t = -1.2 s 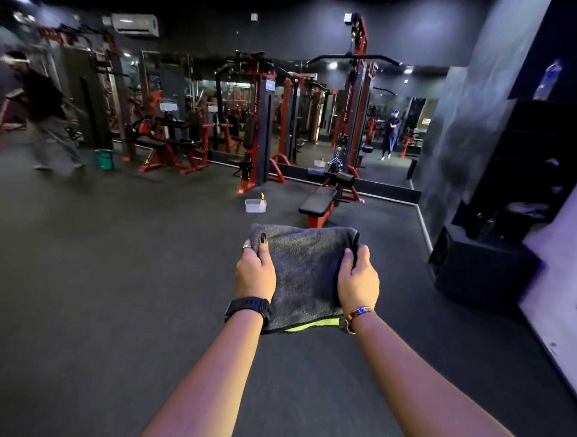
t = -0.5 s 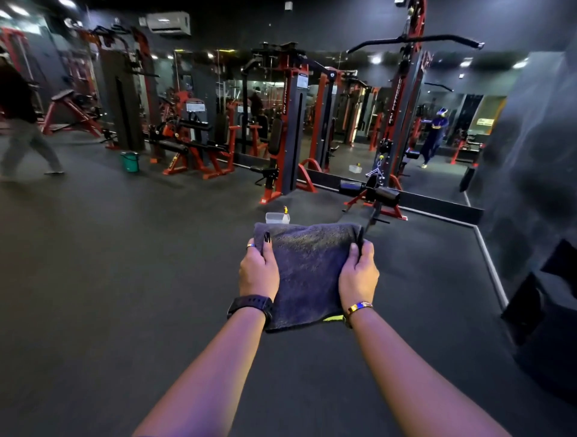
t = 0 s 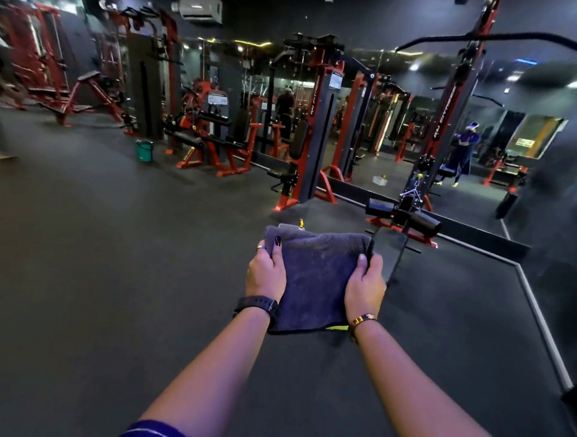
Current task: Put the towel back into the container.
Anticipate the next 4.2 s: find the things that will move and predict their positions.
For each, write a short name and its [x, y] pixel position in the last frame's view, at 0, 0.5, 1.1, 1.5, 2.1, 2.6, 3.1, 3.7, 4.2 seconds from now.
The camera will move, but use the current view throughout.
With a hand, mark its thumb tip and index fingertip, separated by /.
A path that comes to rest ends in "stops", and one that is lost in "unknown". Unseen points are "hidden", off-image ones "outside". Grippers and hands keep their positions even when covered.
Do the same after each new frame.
folded gray towel: [316, 279] [306, 209] [298, 173] [289, 163] [295, 158] [300, 154] [300, 154] [304, 167] [299, 190]
left hand: [273, 244]/[269, 245] [283, 186]/[280, 191] [283, 156]/[280, 160] [277, 150]/[275, 154] [288, 147]/[286, 151] [293, 144]/[291, 148] [297, 145]/[295, 149] [301, 159]/[299, 163] [293, 185]/[290, 188]
right hand: [367, 257]/[366, 256] [335, 193]/[334, 193] [317, 162]/[315, 165] [304, 155]/[304, 158] [309, 153]/[309, 156] [312, 150]/[312, 153] [312, 151]/[311, 155] [315, 164]/[315, 167] [308, 188]/[310, 191]

